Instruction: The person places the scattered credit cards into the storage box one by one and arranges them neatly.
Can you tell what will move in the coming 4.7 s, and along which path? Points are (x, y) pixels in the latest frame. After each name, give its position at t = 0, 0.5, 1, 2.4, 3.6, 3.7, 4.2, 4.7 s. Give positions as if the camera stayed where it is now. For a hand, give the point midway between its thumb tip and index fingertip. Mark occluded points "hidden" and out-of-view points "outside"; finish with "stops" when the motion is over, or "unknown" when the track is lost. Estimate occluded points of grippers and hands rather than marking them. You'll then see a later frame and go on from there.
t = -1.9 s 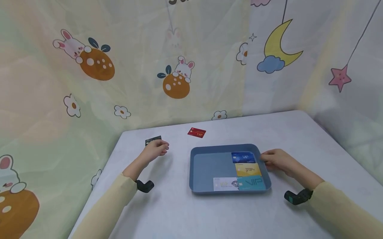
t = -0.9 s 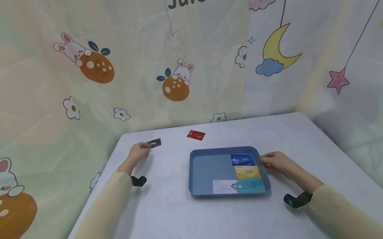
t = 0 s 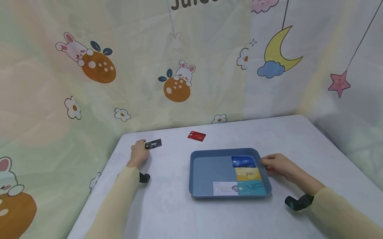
black VIP card: (153, 144) (154, 145) (152, 144) (161, 145) (189, 148) (191, 149) (204, 157) (213, 166)
left hand: (145, 146) (147, 146) (147, 149) (156, 144) (181, 145) (183, 146) (197, 153) (207, 161)

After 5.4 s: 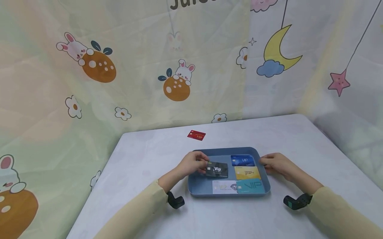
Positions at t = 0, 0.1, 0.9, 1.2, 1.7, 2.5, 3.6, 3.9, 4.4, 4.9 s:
left hand: (210, 163) (210, 163) (212, 164) (212, 164) (212, 165) (211, 161) (200, 143) (197, 138) (195, 134) (192, 132)

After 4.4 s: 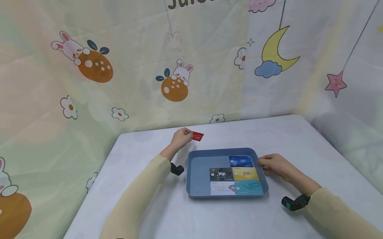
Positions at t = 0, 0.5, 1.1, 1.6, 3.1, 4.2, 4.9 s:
red VIP card: (195, 136) (195, 135) (195, 136) (195, 136) (193, 136) (196, 135) (208, 145)
left hand: (193, 135) (190, 133) (192, 132) (193, 135) (189, 135) (192, 132) (204, 141)

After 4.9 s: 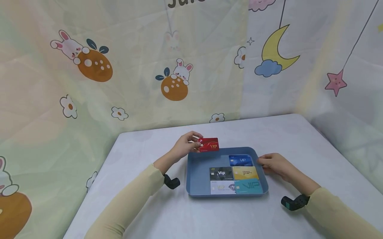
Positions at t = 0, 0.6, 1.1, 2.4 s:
red VIP card: (208, 145) (211, 153) (213, 156) (219, 159)
left hand: (204, 141) (208, 148) (209, 152) (210, 153)

